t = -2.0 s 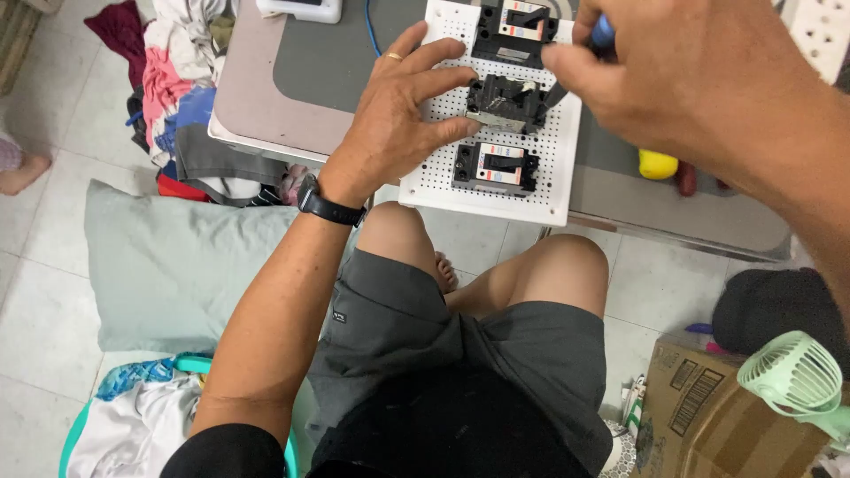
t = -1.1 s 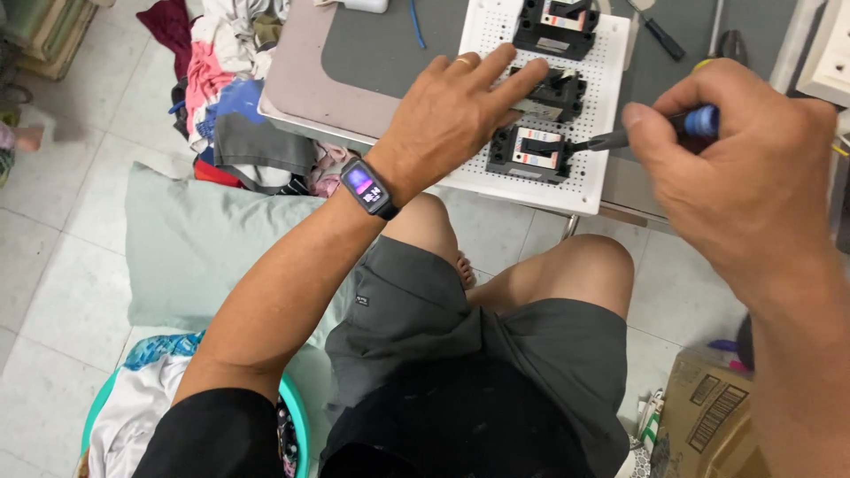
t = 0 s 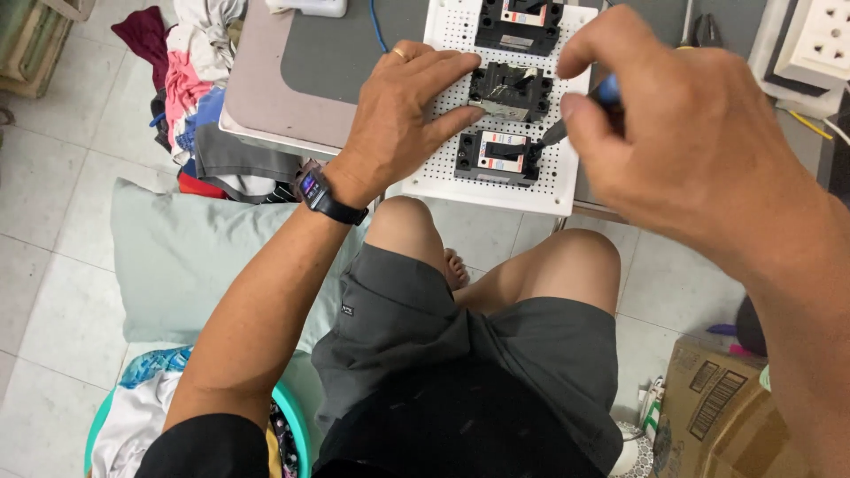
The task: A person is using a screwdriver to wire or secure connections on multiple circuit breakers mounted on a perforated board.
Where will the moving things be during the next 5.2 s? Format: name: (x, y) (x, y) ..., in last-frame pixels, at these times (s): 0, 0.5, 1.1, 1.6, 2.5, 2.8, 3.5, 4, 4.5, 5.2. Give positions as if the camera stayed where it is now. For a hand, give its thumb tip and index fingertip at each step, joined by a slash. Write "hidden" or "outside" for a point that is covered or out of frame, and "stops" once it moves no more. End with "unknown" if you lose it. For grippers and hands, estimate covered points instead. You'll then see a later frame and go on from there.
black screwdriver with blue cap: (575, 116) (554, 115) (552, 113) (561, 120) (555, 115) (553, 112) (560, 118) (560, 113) (600, 140) (566, 149)
right hand: (582, 101)/(576, 68) (538, 83)/(566, 73) (560, 109)/(518, 48) (533, 111)/(603, 114) (515, 109)/(550, 93) (511, 115)/(534, 55) (542, 107)/(613, 88) (545, 77)/(596, 76) (579, 97)/(624, 121) (550, 108)/(568, 120)

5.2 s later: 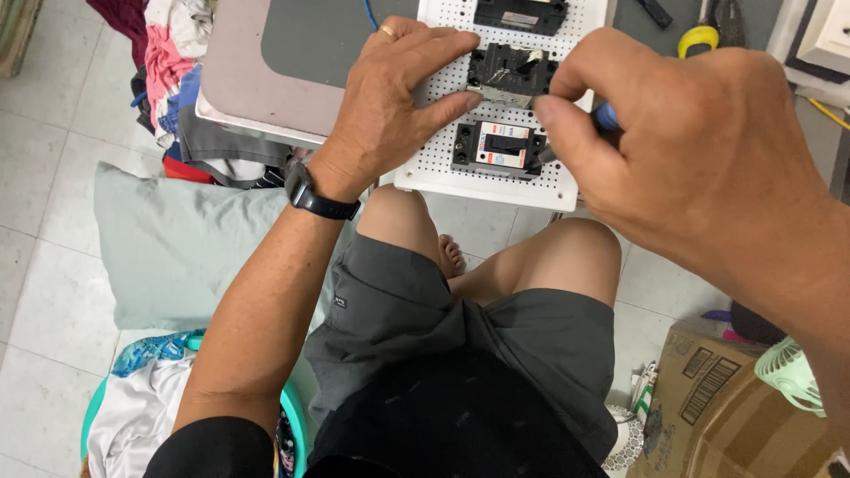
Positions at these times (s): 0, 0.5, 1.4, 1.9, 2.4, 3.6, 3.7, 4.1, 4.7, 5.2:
black screwdriver with blue cap: (579, 137) (567, 135) (571, 140) (605, 128) (605, 130) (575, 144) (579, 140) (571, 147) (580, 139) (587, 127)
right hand: (563, 90)/(582, 105) (568, 127)/(553, 80) (538, 131)/(556, 91) (612, 97)/(588, 79) (580, 123)/(566, 88) (541, 151)/(567, 106) (584, 129)/(562, 95) (583, 151)/(542, 103) (566, 137)/(584, 106) (570, 127)/(639, 106)

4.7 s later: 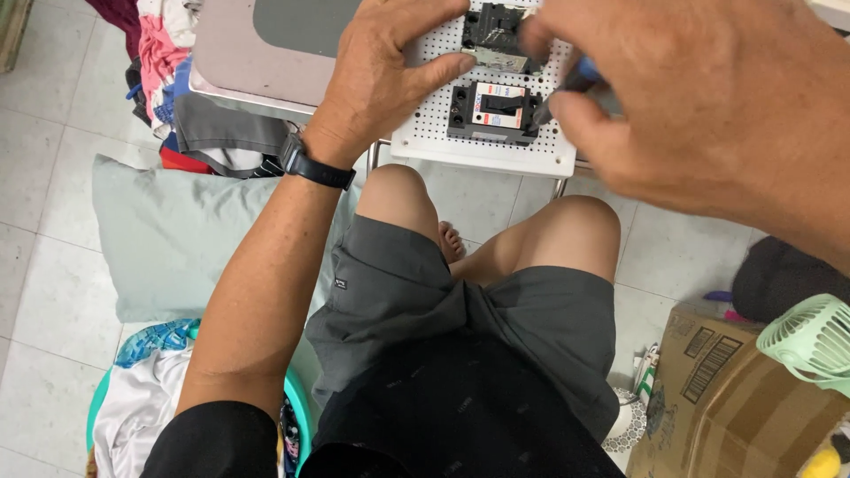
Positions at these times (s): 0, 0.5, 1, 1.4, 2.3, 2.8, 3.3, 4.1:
black screwdriver with blue cap: (567, 90) (575, 80) (555, 88) (575, 84) (630, 6) (509, 35) (482, 29) (453, 36)
right hand: (553, 89)/(569, 55) (558, 83)/(625, 54) (518, 107)/(545, 50) (560, 92)/(615, 67) outside (492, 18)/(518, 9) (479, 14)/outside (450, 23)/outside

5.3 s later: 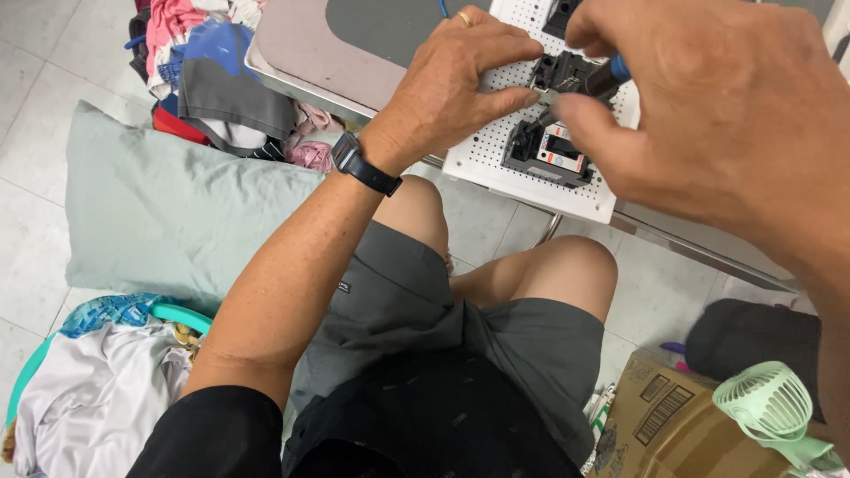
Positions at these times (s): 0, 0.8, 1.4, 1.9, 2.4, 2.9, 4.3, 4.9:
black screwdriver with blue cap: (584, 93) (578, 99) (580, 102) (592, 105) (597, 128) (582, 126) (564, 133) (571, 133)
left hand: (537, 96)/(540, 51) (539, 97)/(543, 52) (542, 100)/(544, 51) (540, 100)/(544, 50) (538, 98)/(542, 49) (541, 98)/(544, 53) (546, 88)/(545, 67) (540, 92)/(542, 71)
right hand: (572, 98)/(601, 60) (558, 83)/(630, 78) (561, 95)/(638, 74) (581, 90)/(657, 91) (575, 125)/(644, 113) (564, 134)/(620, 112) (567, 142)/(511, 71) (551, 124)/(552, 84)

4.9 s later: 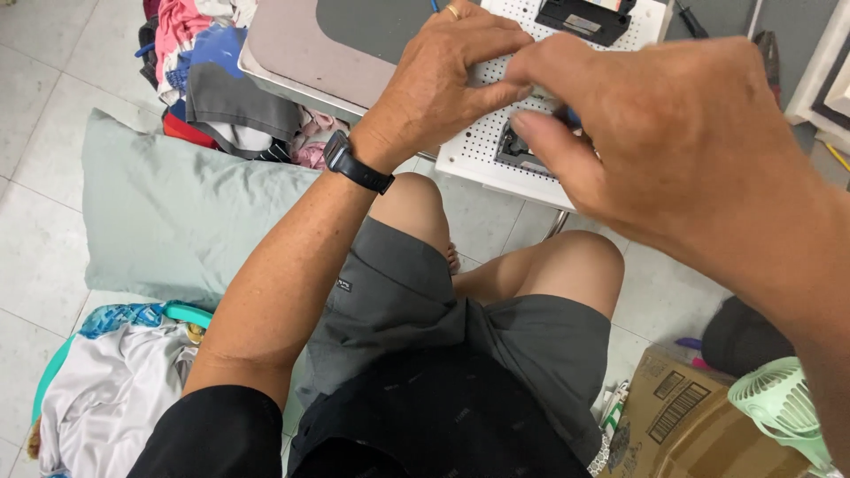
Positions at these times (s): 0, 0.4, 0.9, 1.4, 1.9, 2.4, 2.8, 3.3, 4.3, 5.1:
black screwdriver with blue cap: (558, 122) (572, 108) (563, 125) (560, 125) (566, 125) (662, 11) (635, 8) outside outside outside
left hand: (530, 82)/(533, 60) (534, 86)/(534, 43) (532, 88)/(534, 43) (532, 88)/(532, 44) (532, 87)/(535, 41) (527, 93)/(532, 41) (527, 91)/(533, 38) (533, 86)/(538, 33) (591, 31)/outside (590, 31)/outside
right hand: (538, 113)/(535, 72) (527, 123)/(622, 91) (542, 128)/(628, 108) (554, 136)/(609, 96) (556, 127)/(602, 92) outside outside outside outside outside

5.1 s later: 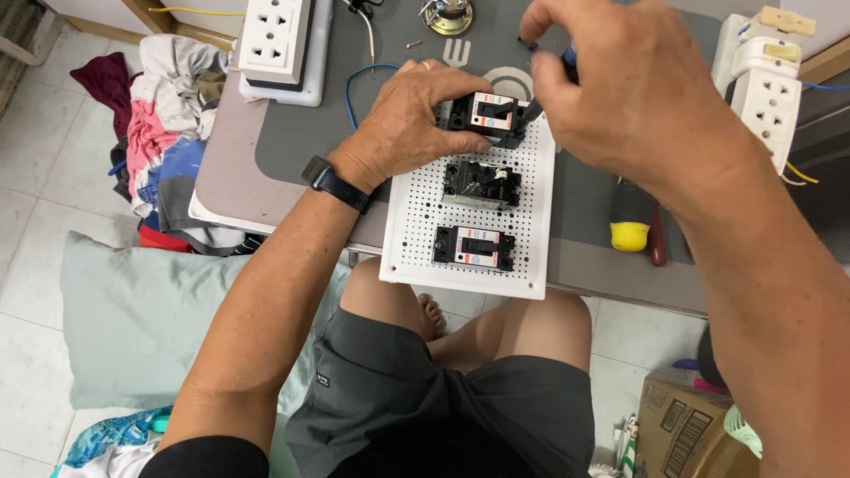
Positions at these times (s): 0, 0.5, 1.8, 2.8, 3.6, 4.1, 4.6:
black screwdriver with blue cap: (547, 93) (558, 88) (546, 98) (550, 91) (551, 92) (556, 87) (576, 69)
right hand: (557, 59)/(538, 34) (555, 56)/(561, 44) (545, 75)/(573, 68) (571, 63)/(606, 79) (552, 83)/(598, 73) (556, 66)/(619, 69) (567, 48)/(633, 58)

